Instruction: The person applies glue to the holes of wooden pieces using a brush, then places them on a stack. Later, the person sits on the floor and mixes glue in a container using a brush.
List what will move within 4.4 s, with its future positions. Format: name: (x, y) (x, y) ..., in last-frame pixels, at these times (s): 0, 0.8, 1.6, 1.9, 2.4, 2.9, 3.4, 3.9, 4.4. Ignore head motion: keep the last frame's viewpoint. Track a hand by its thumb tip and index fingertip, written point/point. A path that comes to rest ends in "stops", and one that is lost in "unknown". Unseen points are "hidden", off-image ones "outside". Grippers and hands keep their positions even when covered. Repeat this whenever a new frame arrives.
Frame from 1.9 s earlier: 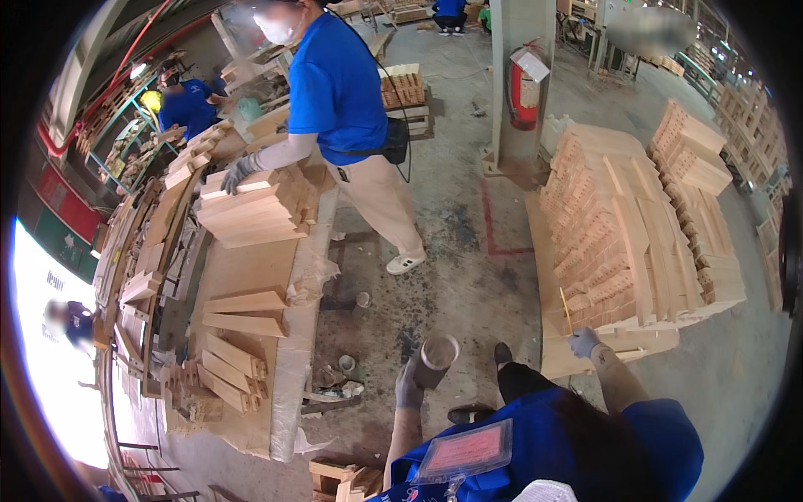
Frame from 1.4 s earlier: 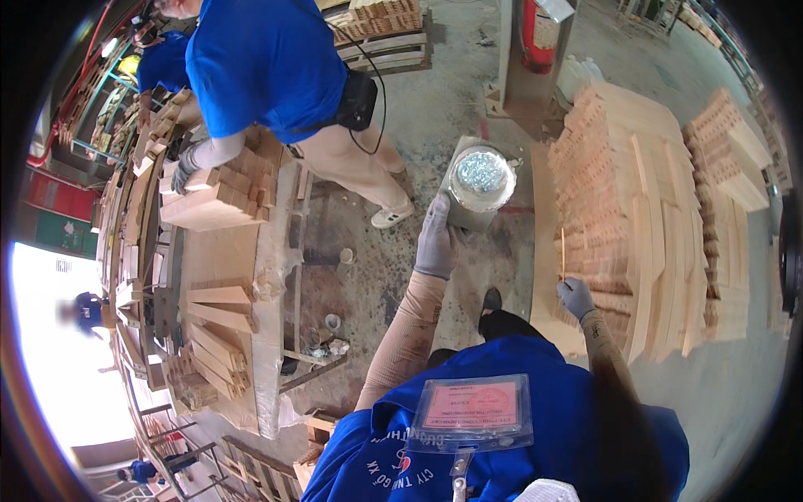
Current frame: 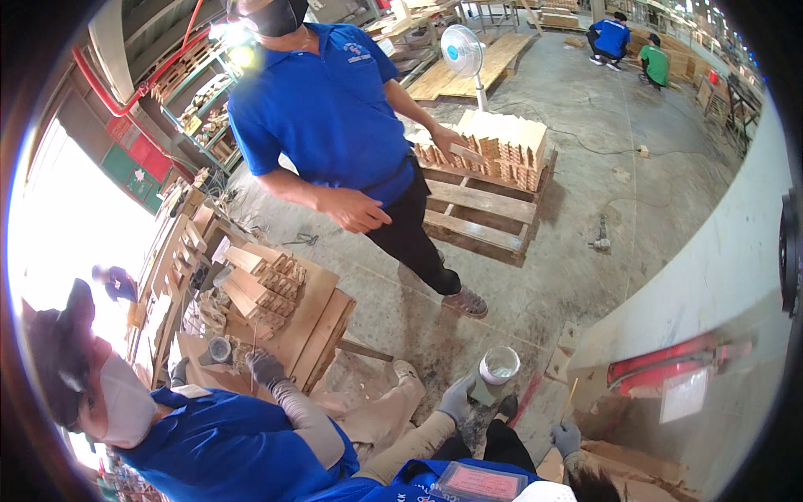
small white glue cup: (499, 365) (441, 327) (471, 198) (520, 157) (610, 149) (671, 169) (720, 210) (708, 265) (659, 295)
green sandpaper sheet: (487, 388) (431, 344) (463, 209) (509, 161) (604, 156) (660, 165) (714, 194) (709, 248) (668, 290)
thin yellow glue brush: (570, 400) (546, 386) (522, 227) (565, 220) (630, 239) (668, 264) (650, 254) (677, 281) (667, 340)
left hand: (478, 394)/(478, 373) (425, 344)/(424, 327) (453, 193)/(461, 193) (498, 140)/(507, 143) (598, 131)/(604, 139) (664, 151)/(666, 158) (718, 185)/(718, 189) (716, 245)/(715, 245) (673, 284)/(672, 285)
right hand: (555, 425)/(553, 431) (544, 406)/(547, 410) (528, 250)/(531, 254) (558, 235)/(561, 239) (622, 243)/(620, 252) (658, 262)/(654, 271) (645, 235)/(638, 237) (679, 267)/(672, 266) (673, 329)/(661, 332)

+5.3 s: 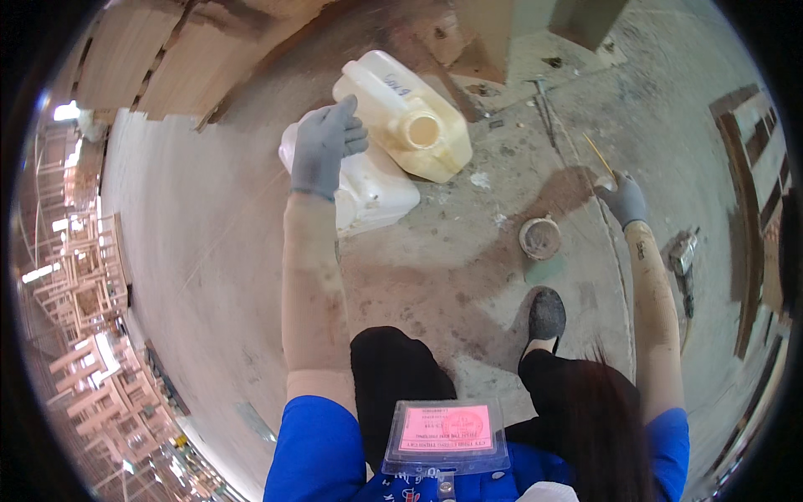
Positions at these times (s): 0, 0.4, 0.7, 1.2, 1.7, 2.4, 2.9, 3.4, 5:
thin yellow glue brush: (601, 158) (609, 225) (599, 280) (512, 280) (550, 267) (597, 270) (595, 283) (582, 267) (583, 268)
yellowish plastic jug: (406, 119) (427, 128) (472, 155) (510, 193) (544, 211) (537, 207) (546, 209) (547, 208) (600, 253)
left hand: (352, 99)/(363, 104) (384, 47)/(389, 56) (469, 96)/(478, 123) (510, 154)/(525, 165) (576, 216)/(578, 200) (578, 231)/(592, 223) (584, 242)/(597, 229) (589, 234)/(588, 222) (593, 268)/(599, 245)
right hand: (603, 184)/(618, 171) (628, 260)/(625, 251) (619, 307)/(615, 302) (538, 284)/(529, 271) (557, 289)/(572, 260) (591, 299)/(611, 276) (591, 313)/(594, 299) (580, 302)/(581, 286) (580, 301)/(578, 289)

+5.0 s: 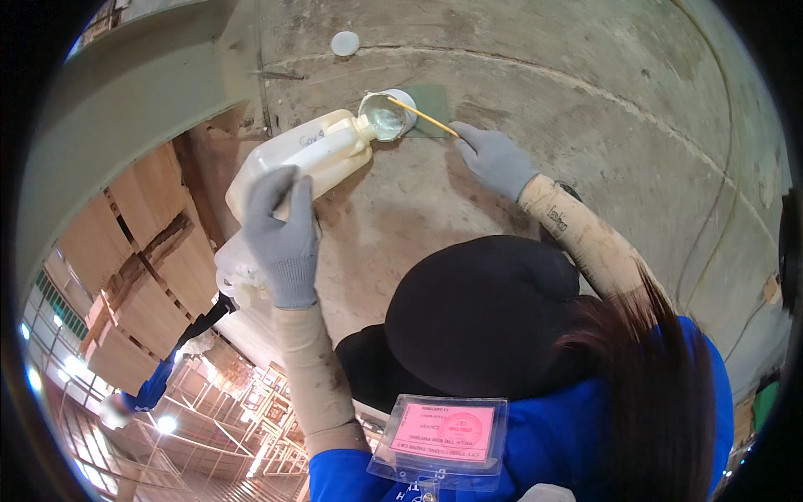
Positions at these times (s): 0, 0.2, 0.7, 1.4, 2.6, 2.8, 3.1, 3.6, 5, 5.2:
thin yellow glue brush: (423, 115) (419, 116) (419, 130) (427, 122) (428, 117) (427, 117) (429, 118) (428, 118) (294, 80) (380, 54)
yellowish plastic jug: (301, 163) (300, 167) (305, 164) (322, 151) (331, 144) (331, 143) (329, 144) (327, 144) (307, 159) (319, 154)
left hand: (305, 185)/(289, 165) (327, 166)/(320, 134) (347, 155)/(332, 147) (368, 128)/(352, 114) (370, 129)/(350, 113) (369, 127)/(349, 113) (370, 126)/(348, 112) (366, 123)/(349, 111) (236, 196)/(254, 190) (216, 188)/(208, 195)
right hand: (461, 141)/(457, 129) (457, 142)/(452, 130) (457, 154)/(450, 144) (457, 153)/(450, 147) (458, 148)/(452, 147) (457, 148)/(450, 145) (457, 149)/(450, 146) (455, 152)/(447, 150) (340, 134)/(331, 110) (412, 135)/(398, 100)

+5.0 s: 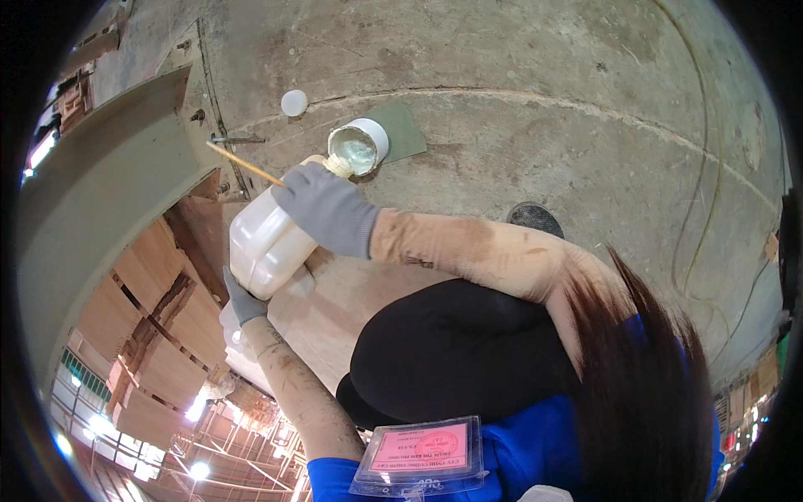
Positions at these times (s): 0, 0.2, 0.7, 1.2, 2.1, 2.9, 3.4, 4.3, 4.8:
thin yellow glue brush: (246, 164) (318, 122) (393, 168) (384, 170) (378, 165) (373, 170) (366, 179) stops
left hand: (226, 265)/(242, 255) (206, 265)/(200, 269) (307, 207)/(291, 180) (314, 204)/(296, 182) (314, 202)/(296, 182) (313, 203)/(296, 185) stops
right hand: (301, 206)/(287, 185) (366, 195)/(345, 164) (431, 206)/(422, 168) (422, 204)/(410, 180) (415, 197)/(400, 171) (410, 201)/(395, 180) (400, 206)/(384, 185) stops

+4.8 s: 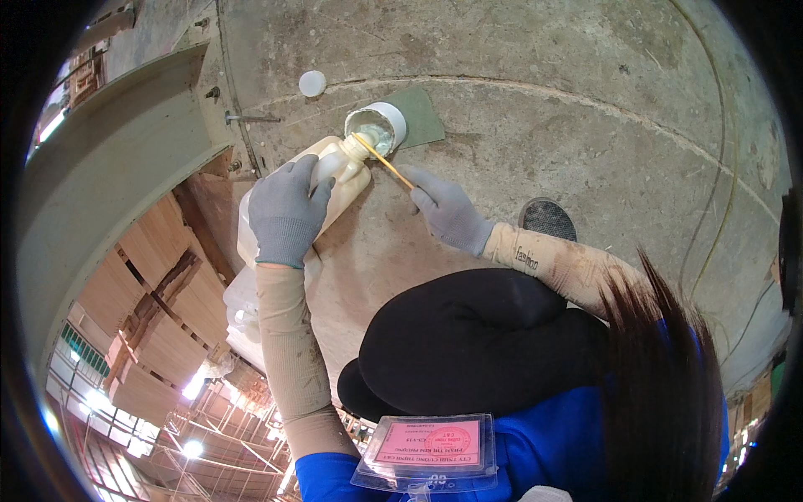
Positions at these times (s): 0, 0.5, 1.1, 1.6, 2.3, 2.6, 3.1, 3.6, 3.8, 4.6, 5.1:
thin yellow glue brush: (383, 161) (382, 161) (383, 162) (382, 161) (391, 151) (387, 161) (366, 171) (371, 183) stops
yellowish plastic jug: (304, 200) (304, 200) (303, 200) (304, 205) (274, 236) (253, 250) (247, 229) (247, 233) (251, 240) (242, 245) (237, 245)
white jug cap: (312, 84) (312, 84) (312, 84) (312, 84) (312, 84) (312, 84) (312, 84) (306, 79) (222, 210) (206, 261) (182, 259)
white jug cap: hidden hidden hidden hidden hidden hidden hidden (241, 352) (241, 352) (253, 344) (260, 339)
left hand: (329, 180)/(313, 167) (329, 181)/(312, 166) (329, 182)/(313, 160) (330, 189)/(311, 168) (259, 236)/(238, 224) (216, 255)/(206, 254) (213, 248)/(212, 249) (223, 262)/(222, 262) (231, 268)/(228, 269) (219, 258)/(220, 250) (211, 266)/(203, 256)
right hand: (415, 193)/(402, 170) (414, 193)/(400, 171) (412, 191)/(399, 171) (412, 188)/(398, 170) (426, 166)/(411, 150) (436, 160)/(425, 145) (422, 133)/(414, 111) (311, 86)/(295, 68) (231, 213)/(218, 191) (201, 257)/(180, 257) (270, 339)/(255, 322)

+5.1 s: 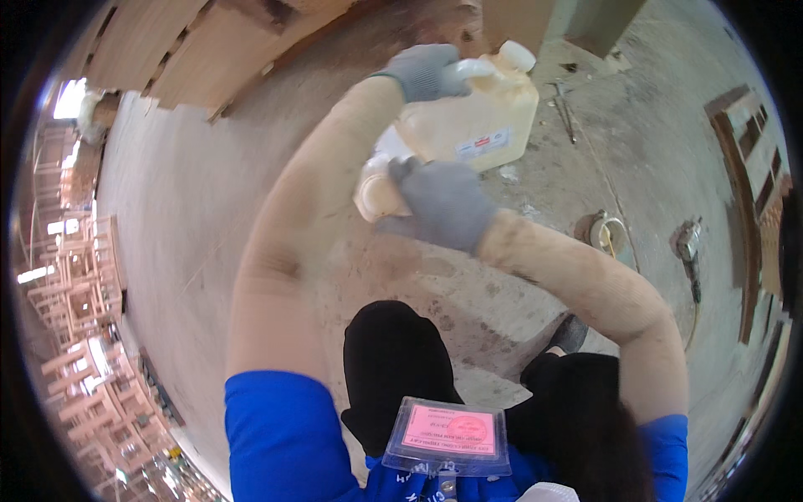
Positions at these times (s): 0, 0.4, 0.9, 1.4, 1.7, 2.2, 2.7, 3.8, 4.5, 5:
thin yellow glue brush: (611, 243) (611, 243) (611, 243) (600, 245) (597, 239) stops
white plastic jug: (391, 153) (387, 158) (400, 212) (573, 258) (611, 255) (603, 251) (604, 255) (616, 250) stops
white jug cap: (516, 56) (532, 80) stops
white jug cap: (380, 195) (373, 189) (557, 254) (635, 289) stops
left hand: (463, 85)/(449, 63) (333, 141)/(353, 130) (370, 211)/(370, 197) (567, 234)/(545, 208) (602, 243)/(588, 210) (597, 245)/(583, 222) (605, 240)/(597, 218) (614, 234)/(607, 211) stops
right hand: (391, 213)/(402, 175) (383, 210)/(384, 193) (643, 261)/(654, 233) (615, 276)/(620, 257) (615, 280)/(615, 267) (614, 280)/(615, 266) (615, 284)/(615, 269) (613, 285)/(616, 266) (617, 281)/(619, 266) (615, 280)/(616, 274)

